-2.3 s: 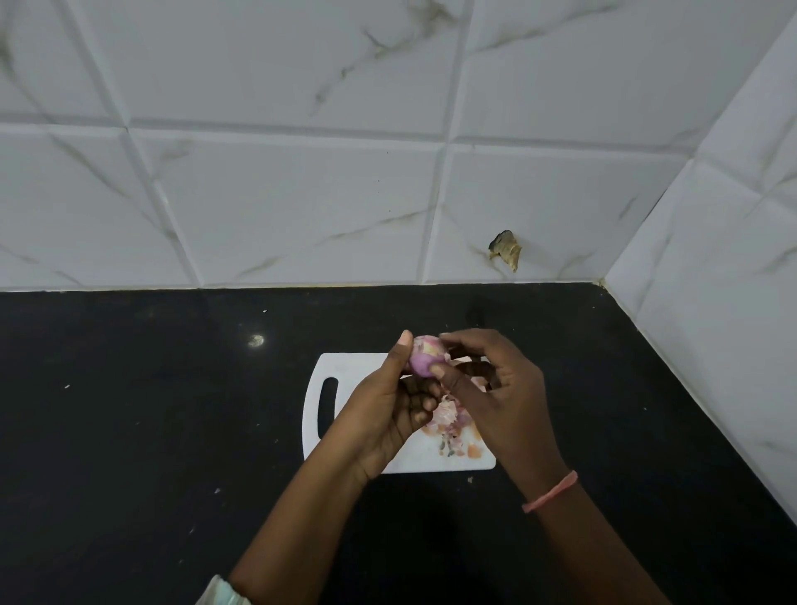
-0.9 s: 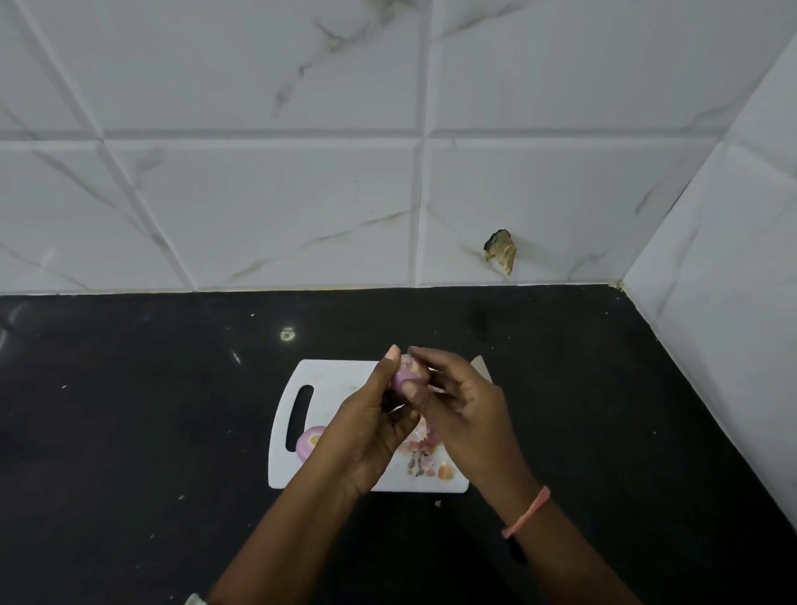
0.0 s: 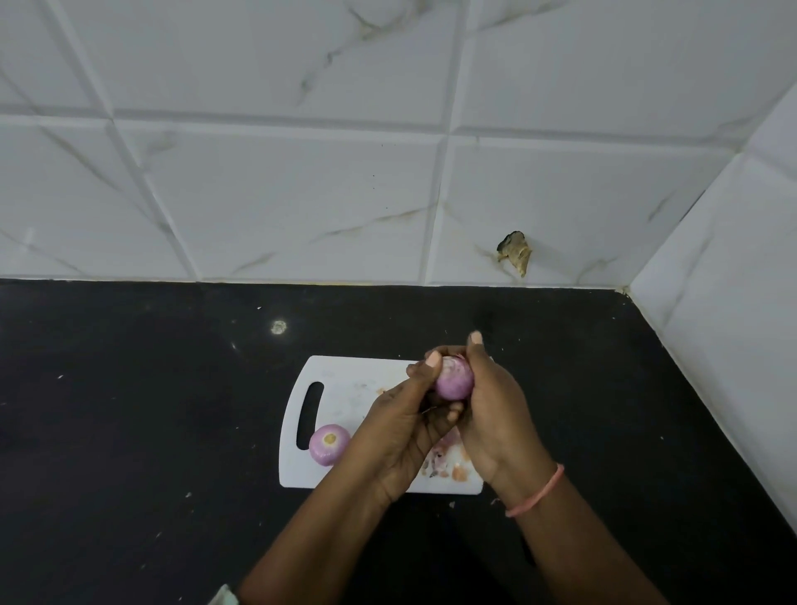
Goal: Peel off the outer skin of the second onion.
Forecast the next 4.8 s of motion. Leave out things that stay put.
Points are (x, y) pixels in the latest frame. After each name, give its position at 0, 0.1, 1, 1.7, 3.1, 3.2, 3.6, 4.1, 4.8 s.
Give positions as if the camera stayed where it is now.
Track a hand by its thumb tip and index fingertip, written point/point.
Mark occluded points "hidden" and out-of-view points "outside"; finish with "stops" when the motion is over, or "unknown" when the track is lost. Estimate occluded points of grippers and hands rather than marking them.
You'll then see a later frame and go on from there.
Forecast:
small red onion: (453, 378) (451, 375) (437, 368) (435, 373) (422, 390) (421, 392) (423, 394) (428, 390) (440, 385)
left hand: (443, 366)/(464, 380) (438, 362)/(462, 378) (417, 361)/(441, 353) (423, 357)/(451, 363) (411, 381)/(444, 386) (411, 380)/(440, 379) (424, 382)/(450, 390) (418, 370)/(448, 381) (427, 374)/(465, 378)
right hand: (472, 333)/(430, 356) (478, 330)/(427, 352) (482, 336)/(435, 337) (443, 358)/(420, 356) (429, 386)/(413, 366) (423, 393)/(411, 372) (418, 374)/(411, 377) (405, 392)/(411, 363) (432, 371)/(421, 380)

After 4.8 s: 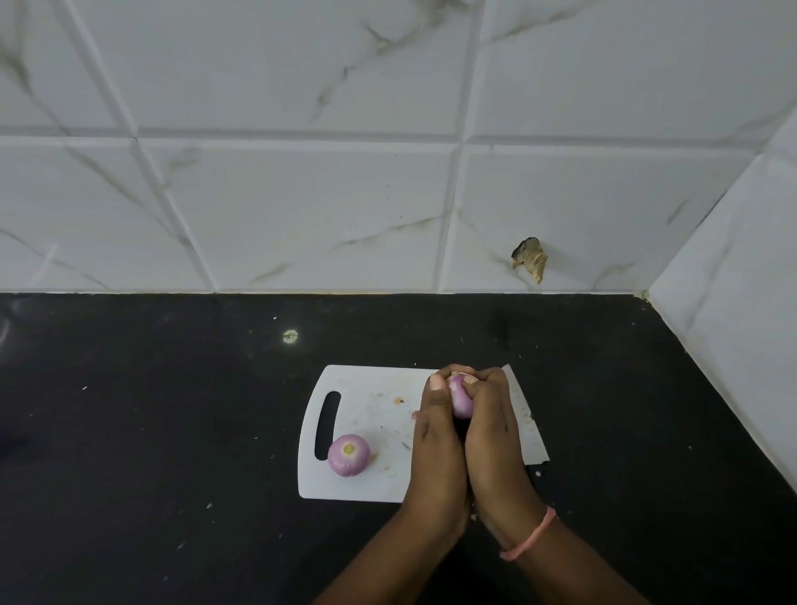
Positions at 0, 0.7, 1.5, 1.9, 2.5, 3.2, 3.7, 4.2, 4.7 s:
small red onion: (461, 394) (448, 386) (441, 391) (446, 391) (453, 397) (458, 399) (458, 397) (466, 400) (472, 408)
left hand: (448, 383)/(486, 387) (431, 377)/(460, 374) (419, 374)/(459, 377) (426, 378)/(466, 380) (430, 379)/(471, 387) (436, 375)/(464, 369) (443, 363)/(468, 374) (448, 376)/(476, 391) (460, 380)/(476, 383)
right hand: (452, 379)/(440, 389) (446, 385)/(448, 370) (447, 389)/(439, 384) (437, 392)/(446, 381) (444, 409)/(448, 384) (484, 375)/(497, 356) (442, 402)/(449, 380) (461, 387)/(459, 392) (478, 369)/(456, 380)

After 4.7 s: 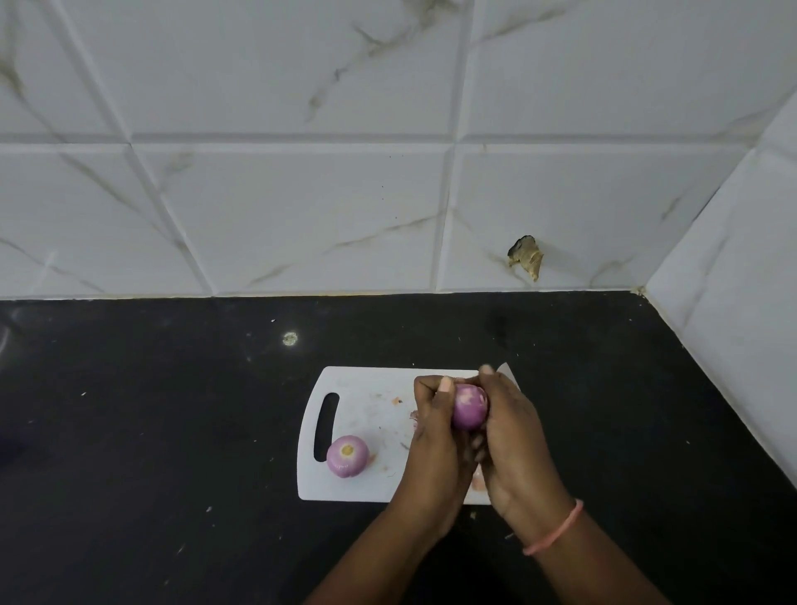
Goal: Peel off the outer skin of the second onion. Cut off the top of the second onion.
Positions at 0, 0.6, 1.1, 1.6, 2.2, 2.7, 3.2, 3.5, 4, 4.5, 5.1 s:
small red onion: (468, 407) (453, 401) (451, 397) (461, 402) (467, 392) (466, 383) (469, 380) (501, 387) (503, 416) (488, 398) (364, 389)
left hand: (455, 379)/(472, 382) (444, 373)/(476, 380) (445, 380)/(476, 384) (442, 384)/(481, 383) (461, 388)/(491, 381) (466, 405)/(458, 359) (475, 386)/(464, 358) (461, 419)/(489, 369) (446, 385)/(465, 387) (495, 412)/(494, 371) (380, 406)/(374, 371)
right hand: (474, 368)/(452, 379) (458, 392)/(452, 384) (449, 386)/(444, 382) (521, 397)/(513, 392) (471, 368)/(474, 368) (530, 392)/(522, 385) (473, 376)/(468, 359) (502, 370)/(499, 364) (505, 390)/(486, 398) (508, 360)/(465, 376) (429, 528)/(408, 507)

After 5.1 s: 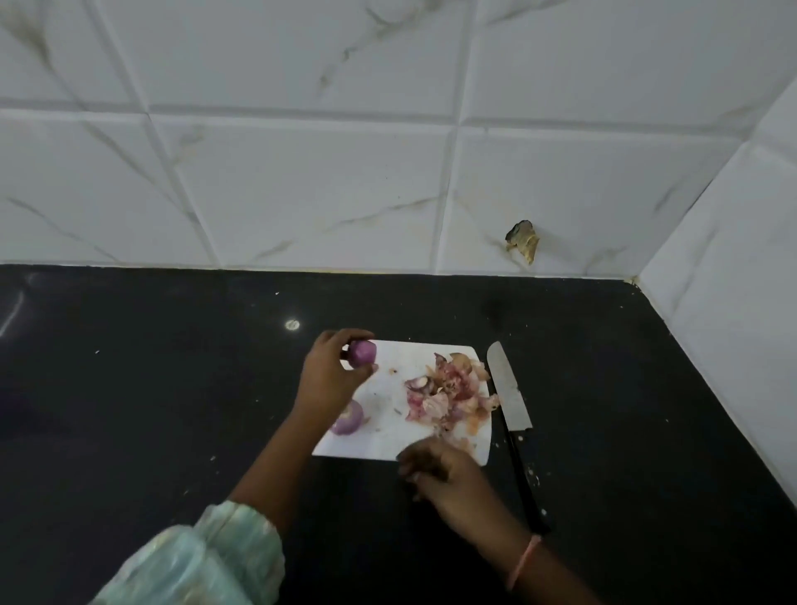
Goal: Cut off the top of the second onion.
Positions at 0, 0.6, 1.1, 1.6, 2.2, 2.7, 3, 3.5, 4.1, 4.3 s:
small red onion: (361, 353) (343, 372) stops
larger peeled red onion: (346, 417) (346, 417) (345, 403) (357, 371) (342, 346) (341, 317) (344, 318) (343, 321) (361, 351) (365, 358)
kitchen knife with black handle: (514, 428) (509, 427) (526, 436) (378, 391) (387, 403) (403, 427) (398, 422) (393, 426) (409, 396) (411, 356)
left hand: (376, 370)/(371, 337) (350, 397)/(344, 362) (337, 381)/(365, 400) (346, 343)/(385, 366) (336, 328)/(349, 324) (336, 299)/(347, 293) (341, 299)/(348, 294) (336, 302)/(347, 295) (345, 330)/(378, 332) (356, 328)/(381, 349)
right hand: (416, 478)/(398, 458) (512, 479)/(524, 447) (524, 445)/(525, 450) (382, 397)/(372, 439) (391, 409)/(387, 456) (407, 441)/(402, 465) (403, 436)/(398, 459) (396, 432)/(391, 482) (370, 410)/(391, 415) (383, 376)/(398, 355)

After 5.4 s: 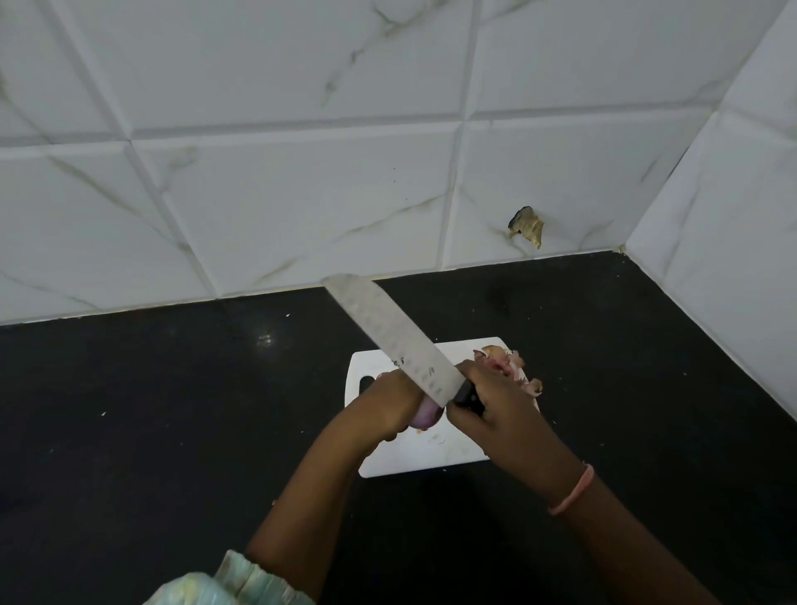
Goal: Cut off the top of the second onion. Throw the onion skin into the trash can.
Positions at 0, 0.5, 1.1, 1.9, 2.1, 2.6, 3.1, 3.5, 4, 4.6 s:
larger peeled red onion: (425, 408) (427, 394) (420, 394) (408, 380) (385, 392) (378, 410) (383, 410) (382, 412) (391, 415) (384, 417)
kitchen knife with black handle: (442, 380) (461, 359) (443, 373) (431, 409) (413, 415) (439, 400) (455, 395) stops
pile of onion skins: (503, 372) (503, 372) (503, 372) (503, 372) (503, 372) (503, 372) (503, 372) (491, 401) (498, 381) (531, 397)
left hand: (419, 387)/(416, 401) (427, 351)/(437, 375) (417, 363)/(426, 371) (386, 358)/(419, 365) (385, 377)/(395, 375) (373, 394)/(382, 389) (377, 407)/(383, 393) (382, 411)/(385, 397) (394, 415)/(381, 402) (493, 377)/(504, 340)
right hand: (440, 397)/(438, 387) (446, 377)/(443, 365) (445, 388)/(446, 373) (429, 420)/(428, 410) (407, 427)/(410, 416) (445, 416)/(435, 401) (424, 426)/(419, 397) (481, 413)/(491, 372) (503, 411)/(486, 385) (530, 402)/(525, 385)

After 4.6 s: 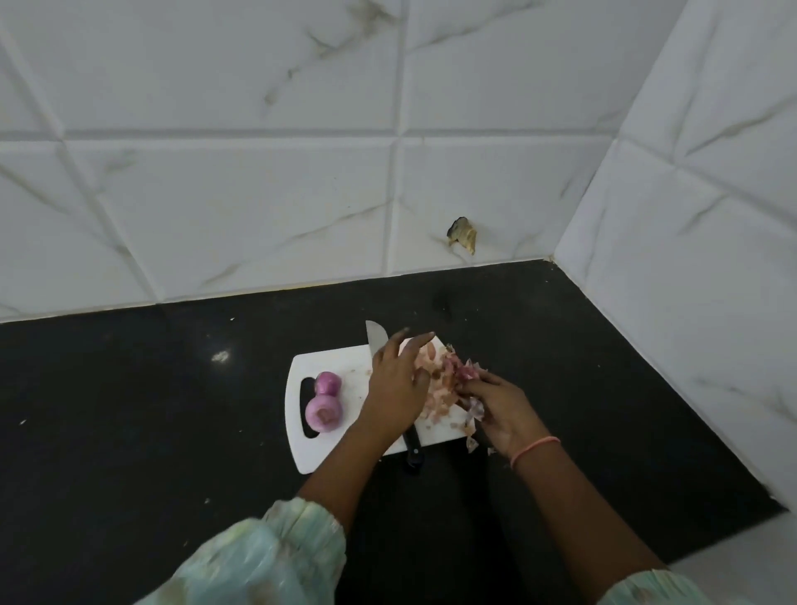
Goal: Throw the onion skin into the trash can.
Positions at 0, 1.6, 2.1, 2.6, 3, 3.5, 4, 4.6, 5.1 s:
kitchen knife with black handle: (394, 393) (394, 393) (394, 393) (394, 393) (394, 393) (394, 393) (394, 393) (382, 378) (384, 378)
pile of onion skins: (446, 379) outside outside outside outside outside hidden hidden hidden
left hand: (422, 369)/(433, 334) outside unknown
right hand: (456, 390)/(452, 376) outside outside outside outside (678, 543)/(676, 527) (461, 439)/(487, 409) (407, 432)/(410, 404) (437, 419)/(423, 404)

